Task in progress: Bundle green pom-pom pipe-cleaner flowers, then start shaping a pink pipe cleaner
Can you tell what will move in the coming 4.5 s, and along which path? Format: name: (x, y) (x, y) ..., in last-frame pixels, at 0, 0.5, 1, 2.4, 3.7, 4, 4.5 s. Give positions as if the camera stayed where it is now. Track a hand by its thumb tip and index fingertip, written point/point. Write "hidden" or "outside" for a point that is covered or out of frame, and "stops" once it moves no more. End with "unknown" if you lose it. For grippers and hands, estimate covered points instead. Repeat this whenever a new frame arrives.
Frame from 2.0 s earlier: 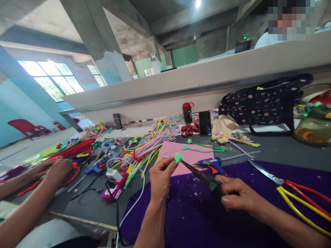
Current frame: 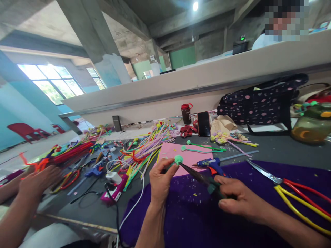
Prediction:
green pom-pom pipe-cleaner flower: (178, 160) (178, 160) (178, 160) (167, 155) (189, 158) stops
dark green-handled scissors: (211, 186) (212, 186) (214, 184) (223, 184) stops
left hand: (177, 166)/(174, 160) (177, 166)/(174, 160) (178, 166)/(176, 160) (169, 164)/(168, 160) (191, 163)/(187, 163) stops
right hand: (221, 204)/(233, 209) (224, 199)/(231, 214) (227, 189)/(223, 208) (244, 210)/(250, 220) (239, 205)/(255, 209) (238, 204)/(253, 209) (236, 202)/(255, 208)

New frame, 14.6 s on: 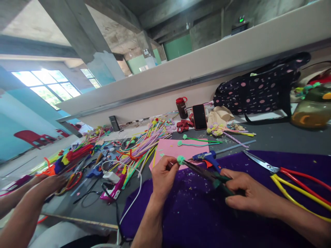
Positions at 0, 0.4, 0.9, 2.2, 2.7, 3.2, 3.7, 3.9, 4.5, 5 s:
left hand: (178, 164)/(177, 165) (179, 165)/(178, 166) (177, 164)/(176, 165) (179, 165)/(178, 166) (177, 165)/(177, 166) (181, 165)/(181, 158) (179, 163)/(178, 163) (179, 164)/(179, 165) (180, 165)/(182, 165) (180, 166)/(184, 165)

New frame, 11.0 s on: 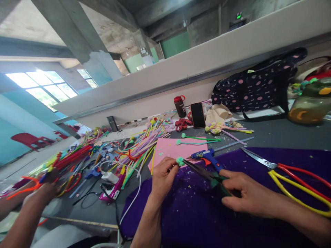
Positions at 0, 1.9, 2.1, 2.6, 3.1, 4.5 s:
green pom-pom pipe-cleaner flower: (180, 161) (179, 159) (179, 159) (180, 160) (179, 161) (171, 160)
left hand: (177, 166)/(181, 166) (180, 165)/(183, 164) (179, 165)/(182, 165) (179, 165)/(182, 162) (178, 165)/(182, 163) (176, 163)/(176, 155)

